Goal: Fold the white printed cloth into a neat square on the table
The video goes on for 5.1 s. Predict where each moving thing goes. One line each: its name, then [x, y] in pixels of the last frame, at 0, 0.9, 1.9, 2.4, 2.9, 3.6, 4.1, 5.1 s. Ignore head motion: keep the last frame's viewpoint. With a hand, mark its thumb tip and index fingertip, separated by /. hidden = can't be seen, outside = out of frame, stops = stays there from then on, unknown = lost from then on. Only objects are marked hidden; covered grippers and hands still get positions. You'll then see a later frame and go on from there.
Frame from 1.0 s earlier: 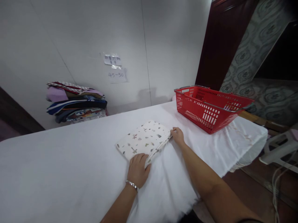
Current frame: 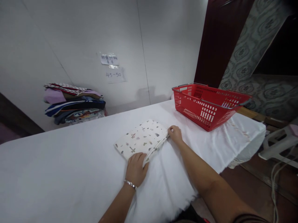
left hand: [146, 162]/[147, 155] [146, 162]/[147, 155] [146, 162]/[147, 155] [146, 162]/[147, 155] [147, 162]/[147, 155] [147, 162]/[147, 155] [147, 163]/[147, 155] [135, 169]/[134, 172]
right hand: [170, 130]/[169, 130] [172, 129]/[171, 130] [171, 131]/[170, 132] [171, 131]/[170, 131] [171, 130]/[171, 130] [171, 129]/[170, 130] [171, 131]/[170, 133] [144, 175]/[136, 167]

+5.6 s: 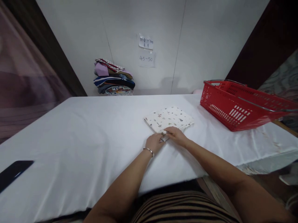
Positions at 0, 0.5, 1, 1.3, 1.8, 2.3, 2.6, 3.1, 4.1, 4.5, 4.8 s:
left hand: [163, 142]/[164, 139] [166, 139]/[166, 140] [156, 136]/[157, 137] [146, 125]/[146, 120] [144, 120]/[147, 118] [143, 118]/[144, 118] [151, 118]/[151, 115] [163, 129]/[164, 125] [170, 133]/[170, 132] [169, 133]/[169, 134] [170, 134]/[169, 135]
right hand: [166, 134]/[163, 132] [166, 135]/[162, 133] [169, 144]/[163, 138] [170, 144]/[162, 138] [169, 142]/[162, 138] [166, 141]/[160, 137] [165, 140]/[160, 137] [181, 133]/[175, 130] [186, 121]/[182, 122] stops

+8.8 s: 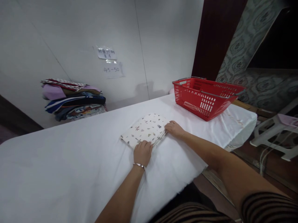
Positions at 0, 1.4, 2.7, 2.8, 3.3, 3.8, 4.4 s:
right hand: [166, 129]/[164, 130] [167, 130]/[164, 130] [167, 130]/[164, 128] [168, 130]/[164, 128] [169, 128]/[166, 126] [175, 124]/[172, 121] [169, 122]/[170, 123]

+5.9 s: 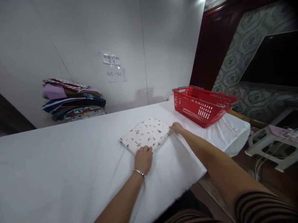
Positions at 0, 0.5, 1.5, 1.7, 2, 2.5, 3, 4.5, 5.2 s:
white printed cloth: [146, 135] [147, 135] [146, 143] [145, 142] [145, 142] [145, 142] [145, 142] [146, 142] [143, 139]
left hand: [151, 153]/[152, 149] [153, 155]/[153, 149] [134, 155]/[134, 154] [142, 148]/[138, 142] [142, 151]/[138, 144] unknown
right hand: [170, 127]/[172, 128] [170, 128]/[170, 130] [171, 140]/[169, 139] [155, 140]/[153, 131] [155, 142]/[156, 134] [152, 139]/[153, 131] [152, 131]/[155, 125] [163, 136]/[164, 128] [161, 140]/[158, 136]

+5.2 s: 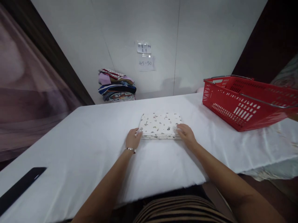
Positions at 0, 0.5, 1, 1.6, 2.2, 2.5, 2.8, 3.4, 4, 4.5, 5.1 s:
left hand: [142, 132]/[140, 129] [156, 135]/[157, 133] [155, 133]/[156, 133] [155, 135]/[157, 135] [156, 135]/[158, 135] [156, 135]/[159, 135] [157, 136]/[159, 135] [162, 136]/[163, 134] stops
right hand: [178, 130]/[176, 126] [173, 135]/[171, 133] [173, 134]/[171, 134] [174, 136]/[172, 136] [174, 135]/[171, 135] [174, 136]/[171, 135] [174, 137]/[171, 136] [168, 134]/[166, 135] stops

